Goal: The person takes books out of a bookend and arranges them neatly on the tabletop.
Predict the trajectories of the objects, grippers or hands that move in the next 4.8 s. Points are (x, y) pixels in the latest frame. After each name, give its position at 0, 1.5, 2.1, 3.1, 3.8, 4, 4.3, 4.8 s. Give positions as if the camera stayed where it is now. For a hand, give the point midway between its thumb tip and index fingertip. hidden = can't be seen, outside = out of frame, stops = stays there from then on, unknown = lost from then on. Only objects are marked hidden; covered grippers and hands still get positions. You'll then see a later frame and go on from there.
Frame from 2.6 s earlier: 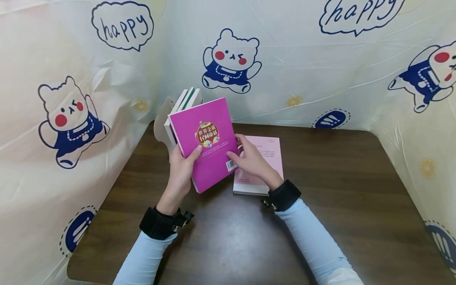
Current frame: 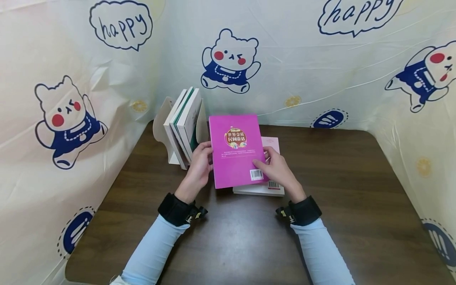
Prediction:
magenta book: (238, 151) (249, 155) (254, 157) (257, 159) stops
left hand: (206, 144) (219, 152) (224, 153) (232, 158) (234, 160) stops
right hand: (251, 156) (261, 161) (266, 162) (268, 164) stops

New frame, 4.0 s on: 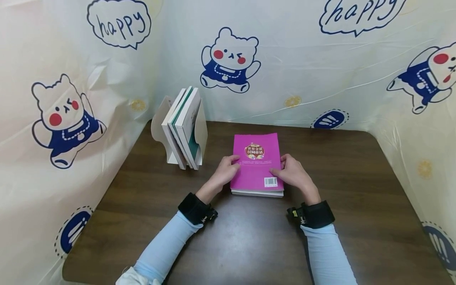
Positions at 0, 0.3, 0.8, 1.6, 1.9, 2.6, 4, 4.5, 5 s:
left hand: (233, 161) (233, 161) (234, 161) (234, 161) (234, 162) (228, 161) (229, 168) (229, 173) (218, 176)

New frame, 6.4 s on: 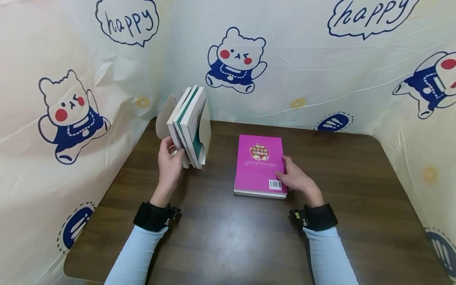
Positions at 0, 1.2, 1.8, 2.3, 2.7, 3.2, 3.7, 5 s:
light pink book: (177, 129) (176, 130) (175, 132) (174, 134) (173, 138) (174, 137) (173, 137) (169, 142)

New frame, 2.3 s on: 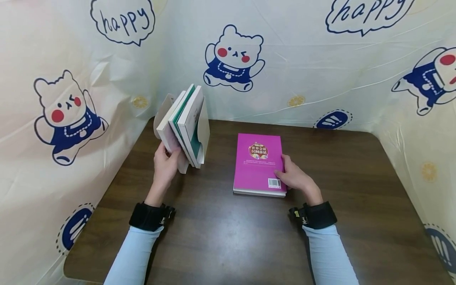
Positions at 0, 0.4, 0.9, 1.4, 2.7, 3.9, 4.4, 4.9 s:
light pink book: (172, 134) (171, 137) (172, 137) (171, 137) (167, 141) (162, 146) (158, 149) (153, 153)
left hand: (169, 141) (166, 146) (168, 143) (167, 141) (160, 144) (154, 149) (150, 152) (145, 157)

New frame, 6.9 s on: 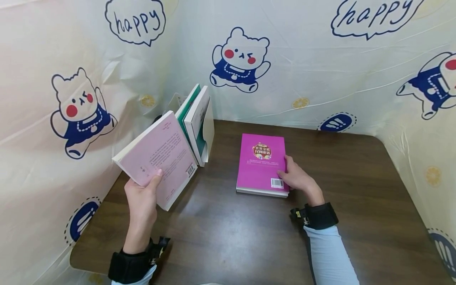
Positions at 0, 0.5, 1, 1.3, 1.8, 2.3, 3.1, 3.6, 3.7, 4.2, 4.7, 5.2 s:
light pink book: (158, 161) (163, 162) (167, 161) (171, 159) (178, 158) (186, 155) (199, 151) (202, 148) (202, 148) (201, 147) stops
left hand: (150, 165) (155, 167) (159, 166) (163, 165) (170, 163) (179, 160) (189, 154) (191, 150) (191, 150) (191, 148) stops
right hand: (275, 163) (275, 164) (275, 163) (275, 163) (275, 163) (275, 163) (275, 163) (275, 163) (275, 163) (272, 158) (251, 153) (227, 144)

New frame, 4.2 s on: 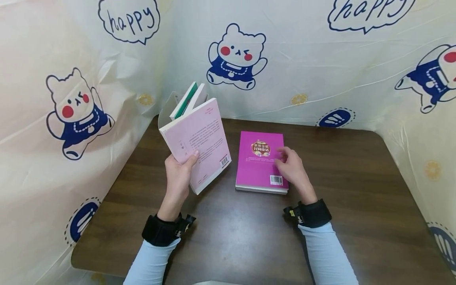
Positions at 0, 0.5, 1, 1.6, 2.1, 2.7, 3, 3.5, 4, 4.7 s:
light pink book: (199, 146) (201, 144) (200, 143) (202, 145) (210, 147) (222, 148) (228, 151) (235, 151) (241, 151) (249, 150)
left hand: (189, 147) (190, 145) (190, 144) (189, 143) (196, 142) (204, 142) (207, 142) (204, 138) (211, 139) (217, 140)
right hand: (270, 155) (249, 150) (225, 142) (221, 141) (228, 145) (240, 148) (245, 151) (252, 152) (257, 151) (264, 150)

